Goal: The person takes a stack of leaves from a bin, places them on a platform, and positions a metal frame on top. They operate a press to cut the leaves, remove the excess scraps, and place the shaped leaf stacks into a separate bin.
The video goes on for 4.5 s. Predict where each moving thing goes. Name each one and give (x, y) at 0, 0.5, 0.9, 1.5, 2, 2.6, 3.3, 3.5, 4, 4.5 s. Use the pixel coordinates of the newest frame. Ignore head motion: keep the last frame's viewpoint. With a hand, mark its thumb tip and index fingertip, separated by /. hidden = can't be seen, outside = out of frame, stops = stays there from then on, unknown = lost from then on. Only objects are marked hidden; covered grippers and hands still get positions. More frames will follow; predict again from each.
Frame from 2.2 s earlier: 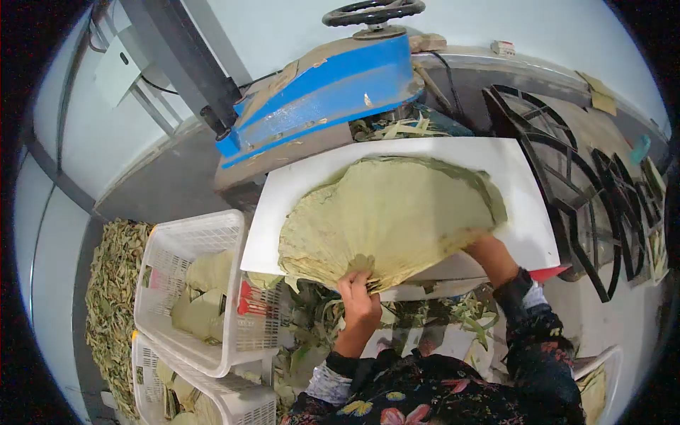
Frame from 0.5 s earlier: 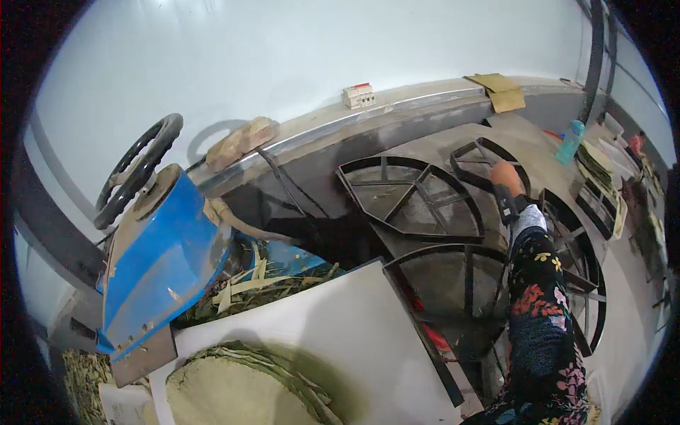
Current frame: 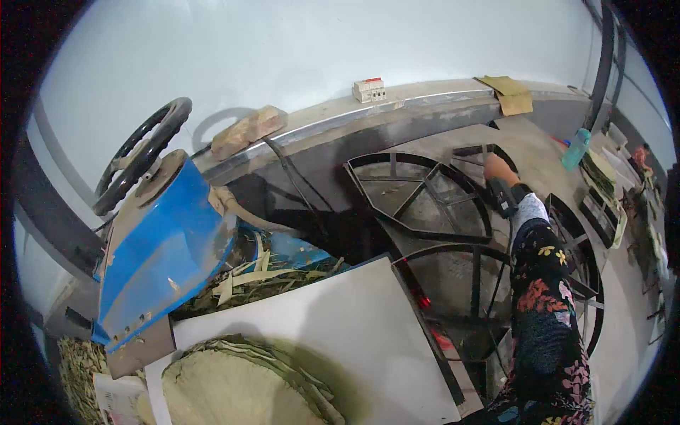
stack of fan-shaped dried leaves: hidden (243, 401) (239, 404) (218, 403) (224, 406) (223, 415) (224, 416) (225, 414) (221, 404) (224, 399)
fan-shaped metal cutting frame: (423, 195) (412, 192) (350, 190) (199, 416) (222, 402) (230, 401) (228, 402) (231, 399) (235, 395) (240, 392)

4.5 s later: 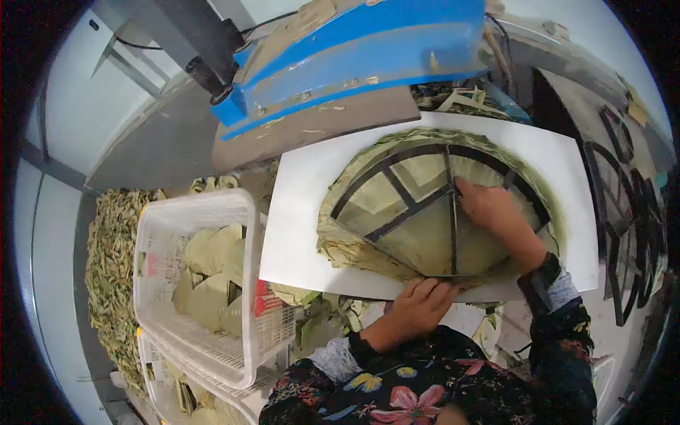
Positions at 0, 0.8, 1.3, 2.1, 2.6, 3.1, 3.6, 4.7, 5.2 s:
stack of fan-shaped dried leaves: (430, 207) (446, 210) (451, 212) (452, 218) stops
fan-shaped metal cutting frame: (444, 205) (445, 202) (446, 200) (609, 263) hidden hidden hidden (458, 202) (451, 205)
blue press swing arm: (351, 53) (351, 53) (358, 57) (393, 103) (438, 120) (442, 134) (428, 126) (359, 50) (359, 50)
bunch of leaf scraps: hidden hidden hidden hidden hidden hidden hidden (525, 248) (454, 187)
left hand: (442, 309)/(454, 286) (260, 130)/(227, 101) (213, 70)/(210, 76) (173, 120)/(203, 109) (237, 165)/(268, 138) (321, 215)/(342, 188) (261, 181)/(283, 155) (463, 297)/(483, 262) (411, 302)/(408, 275)
right hand: (464, 198)/(462, 180) (450, 299)/(458, 261) (446, 302)/(453, 268) (467, 350)/(518, 211) (597, 254)/(579, 263) (600, 258)/(588, 262) (595, 261)/(569, 259) (554, 232)/(556, 222) (605, 181)/(578, 160)

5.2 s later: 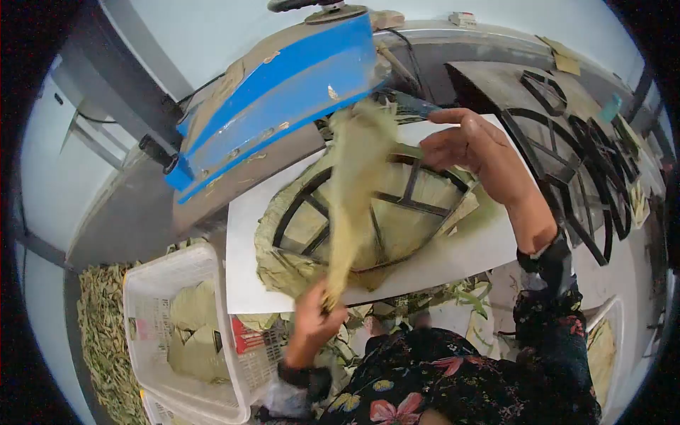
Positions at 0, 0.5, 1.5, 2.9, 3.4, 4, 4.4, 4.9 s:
stack of fan-shaped dried leaves: (382, 218) (382, 218) (382, 218) (382, 218) (382, 218) (382, 218) (382, 218) (355, 243)
fan-shaped metal cutting frame: (372, 208) (372, 208) (372, 208) (372, 208) (362, 211) (365, 210) (364, 209) (355, 237)
bunch of curved leaf scraps: hidden (344, 152) (337, 220) (296, 250) (309, 398) hidden hidden hidden
left hand: (343, 298)/(334, 275) (334, 387)/(331, 375) (367, 297)/(365, 288) (367, 285)/(363, 283) (327, 399)/(326, 396) (278, 254)/(271, 249) (308, 293)/(315, 274) (327, 254)/(343, 244)
right hand: (461, 126)/(434, 123) (444, 167)/(451, 159) (375, 263)/(377, 254) (376, 240)/(370, 212) (377, 241)/(370, 210) (390, 223)/(384, 195) (391, 219)/(386, 192) (383, 234)/(382, 229)

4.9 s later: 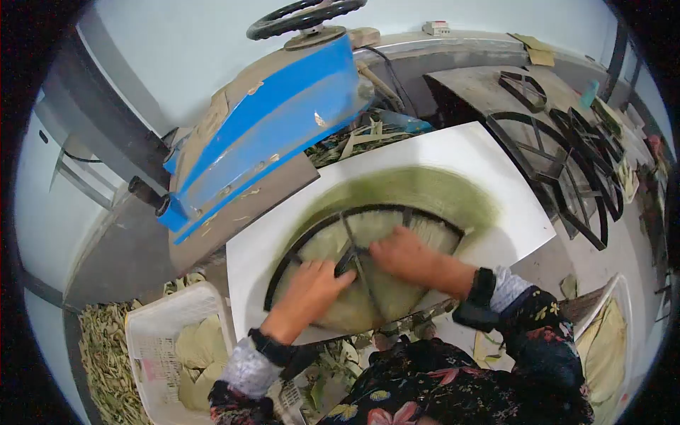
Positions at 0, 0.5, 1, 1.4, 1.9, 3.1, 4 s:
stack of fan-shaped dried leaves: (361, 271) (349, 281) (347, 286) (315, 289) (315, 308) outside hidden
fan-shaped metal cutting frame: (359, 263) (358, 239) (442, 178) (447, 181) (453, 174) stops
left hand: (335, 285)/(349, 273) (397, 363)/(408, 328) (403, 314)/(397, 296) (318, 345)/(309, 331) (313, 363)/(302, 358) outside outside
right hand: (387, 258)/(384, 252) (405, 228)/(406, 216) (475, 175)/(477, 169) (452, 171)/(450, 153) (300, 258)/(300, 235) outside outside

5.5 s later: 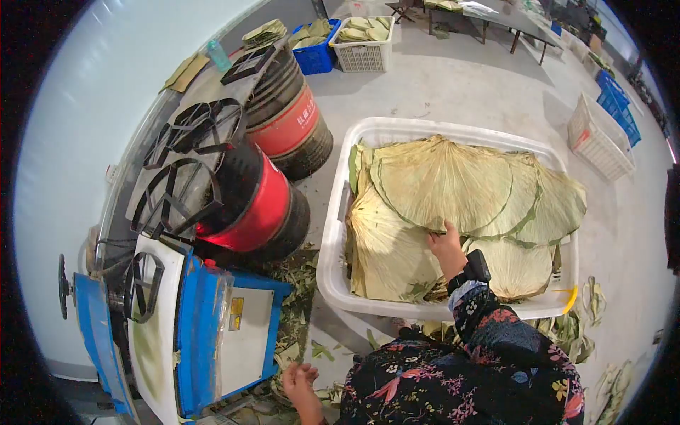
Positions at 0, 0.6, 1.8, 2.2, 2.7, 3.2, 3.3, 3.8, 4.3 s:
stack of fan-shaped dried leaves: (441, 183) (441, 179) (237, 320) (117, 368) (120, 376) (120, 353) (119, 350) (125, 355) (141, 355)
left hand: (300, 370)/(296, 362) (307, 377)/(303, 371) (200, 353)/(215, 333) (144, 396)/(136, 390) (151, 405)/(146, 401) (146, 422)/(140, 414) (147, 414)/(143, 410) (152, 408)/(148, 406) (150, 391)/(138, 386)
right hand: (445, 220)/(437, 221) (442, 212)/(434, 212) (259, 283)/(251, 266) (172, 372)/(154, 351) (143, 390)/(141, 376) (145, 345)/(144, 336) (142, 346)/(140, 336) (138, 349)/(139, 338) (147, 353)/(149, 345)

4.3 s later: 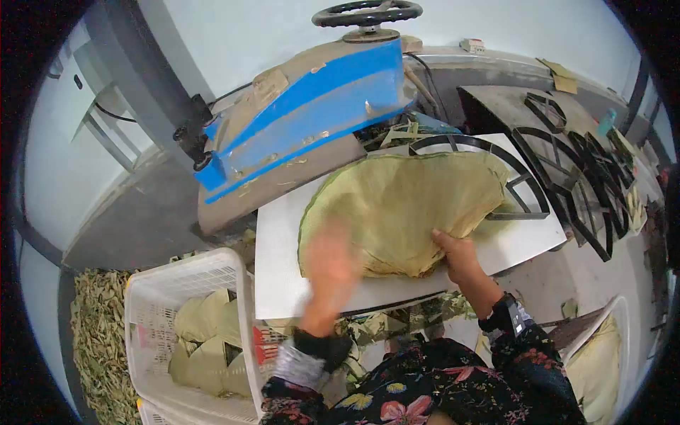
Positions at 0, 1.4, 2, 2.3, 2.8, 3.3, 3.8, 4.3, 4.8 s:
fan-shaped metal cutting frame: (508, 181) (476, 114) (389, 216) (390, 218) (394, 215) (400, 214) (403, 209) (399, 206) (402, 203)
stack of fan-shaped dried leaves: (402, 212) (400, 216) (381, 229) (381, 232) (387, 227) (396, 221) (410, 212) (398, 215) (403, 214)
left hand: (361, 258)/(348, 230) (427, 282)/(432, 256) (430, 277)/(433, 262) (427, 281)/(429, 264) (433, 287)/(432, 266) (431, 284)/(428, 264) (422, 280)/(426, 261) (222, 177)/(196, 168) (195, 140)/(190, 143)
right hand: (435, 232)/(435, 225) (518, 127)/(518, 118) (421, 199)/(414, 190) (419, 200)/(415, 191) (420, 198)/(415, 189) (419, 204)/(415, 193) (423, 203)/(421, 199) (432, 278)/(418, 251) (433, 274)/(416, 255)

